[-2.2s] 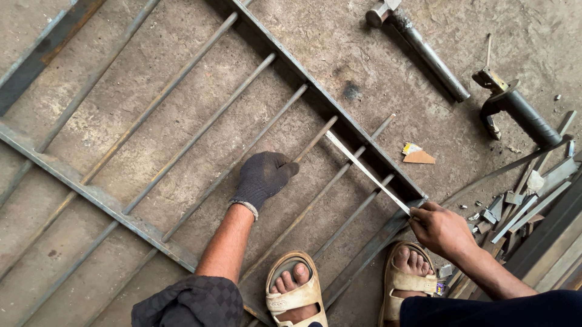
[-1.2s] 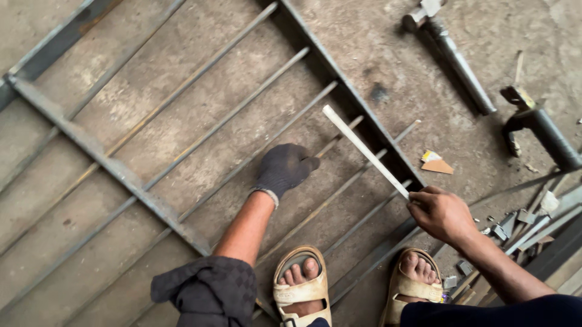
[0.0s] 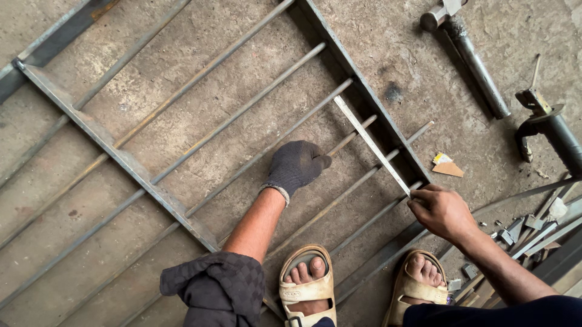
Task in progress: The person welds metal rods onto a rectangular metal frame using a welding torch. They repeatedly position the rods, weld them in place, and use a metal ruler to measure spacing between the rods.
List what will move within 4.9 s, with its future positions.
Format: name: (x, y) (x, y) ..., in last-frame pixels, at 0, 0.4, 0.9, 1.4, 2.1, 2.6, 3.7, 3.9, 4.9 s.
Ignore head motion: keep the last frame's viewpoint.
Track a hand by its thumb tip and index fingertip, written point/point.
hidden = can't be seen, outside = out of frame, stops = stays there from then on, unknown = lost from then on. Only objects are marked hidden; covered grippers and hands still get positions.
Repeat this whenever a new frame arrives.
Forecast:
tape measure: (376, 152) (376, 153) (375, 151) (400, 183) (392, 185) stops
right hand: (411, 203)/(412, 196) (411, 203)/(411, 195) (411, 203)/(412, 195) (431, 235)/(432, 227) (426, 235)/(427, 226) (426, 234)/(428, 226) stops

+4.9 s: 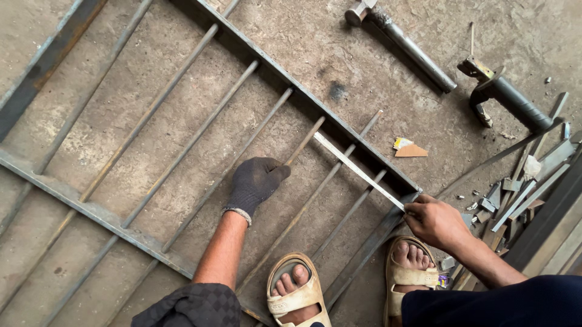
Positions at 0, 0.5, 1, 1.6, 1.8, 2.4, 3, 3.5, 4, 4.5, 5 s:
tape measure: (365, 177) (370, 170) (357, 157) (349, 153) stops
left hand: (289, 171)/(282, 172) (291, 173)/(284, 178) (294, 174)/(286, 181) (297, 173)/(289, 179) stops
right hand: (407, 217)/(407, 209) (414, 212)/(414, 202) (395, 205)/(397, 196) (387, 200)/(389, 191) (387, 200)/(389, 191) (391, 196)/(392, 188) stops

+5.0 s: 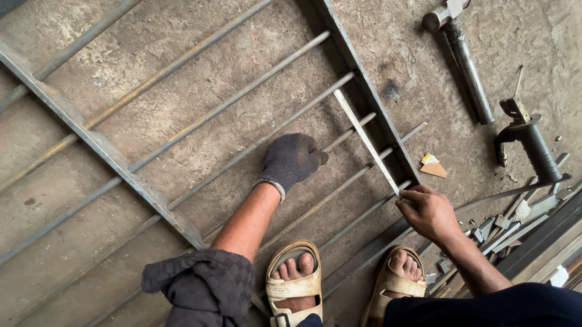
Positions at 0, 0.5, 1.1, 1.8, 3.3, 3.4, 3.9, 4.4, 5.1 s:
tape measure: (371, 151) (384, 155) (390, 179) (389, 177) (449, 149) stops
left hand: (328, 158)/(310, 161) (328, 156)/(312, 160) (325, 151)/(309, 153) (327, 154)/(311, 153) (327, 163)/(317, 161) (328, 164)/(318, 161) (330, 162)/(321, 160) (331, 158)/(322, 155) (334, 156)/(324, 155)
right hand: (399, 203)/(401, 196) (409, 211)/(409, 202) (417, 228)/(420, 220) (420, 226)/(422, 218) (470, 146)/(481, 129) (456, 145)/(463, 122) (394, 123)/(380, 103) (390, 118)/(384, 108) (387, 115)/(381, 105)

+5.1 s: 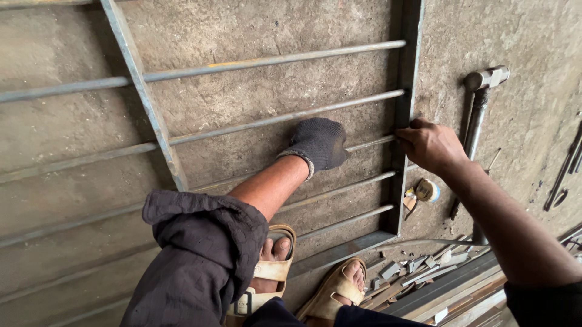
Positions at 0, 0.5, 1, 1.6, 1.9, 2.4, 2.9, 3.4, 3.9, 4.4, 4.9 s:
right hand: (399, 141)/(396, 130) (473, 202)/(485, 180) (472, 223)/(510, 207) (475, 183)/(493, 172) (407, 140)/(405, 122) (397, 140)/(396, 130) (407, 147)/(410, 120) (463, 217)/(503, 210) (476, 179)/(490, 162) (404, 135)/(396, 129) (402, 135)/(397, 131)

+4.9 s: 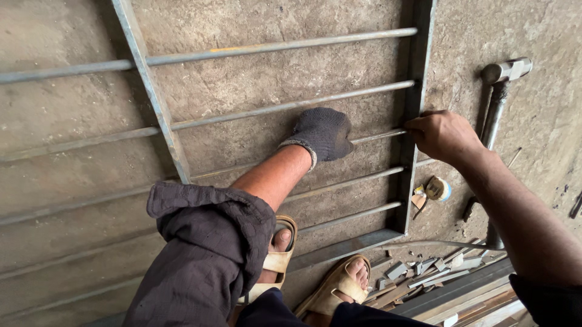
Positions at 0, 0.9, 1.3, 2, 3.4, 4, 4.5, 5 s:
welding electrode holder: (493, 229) (505, 205) (512, 204) (429, 212) (425, 208) (426, 213) (422, 211) (444, 224)
right hand: (412, 132)/(407, 128) (479, 209)/(512, 206) (492, 217)/(516, 212) (416, 230)/(435, 204) (413, 224)/(433, 201) (417, 229)/(435, 206) (415, 230)/(434, 206) (432, 240)/(454, 218)

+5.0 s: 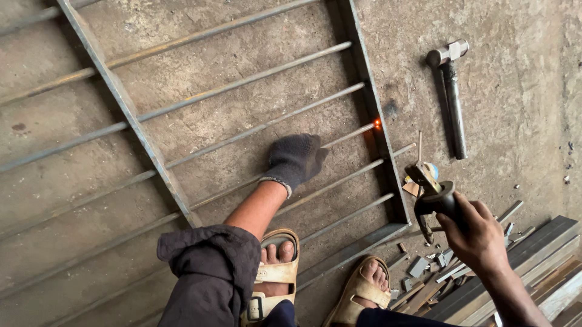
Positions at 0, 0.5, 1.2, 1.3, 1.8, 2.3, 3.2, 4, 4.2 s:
tape measure: (428, 172) (428, 172) (428, 172) (428, 172) (428, 172) (428, 172) (422, 175) outside (414, 143)
welding electrode holder: (441, 200) (410, 191) (402, 186) (403, 186) (463, 172) (472, 184) (483, 198) stops
left hand: (328, 150)/(314, 150) (324, 145)/(313, 148) (324, 145)/(312, 147) (324, 146)/(313, 147) (322, 144)/(314, 144) (305, 127)/(279, 97) (297, 154)/(269, 97) (282, 149)/(261, 90) (310, 139)/(296, 118)
right hand: (440, 220)/(455, 193) (411, 211)/(421, 182) (404, 205)/(412, 177) (406, 204)/(412, 177) (455, 191)/(473, 168) (467, 196)/(481, 182) (404, 167)/(414, 153) (485, 158)/(496, 130) (377, 161)/(383, 132)

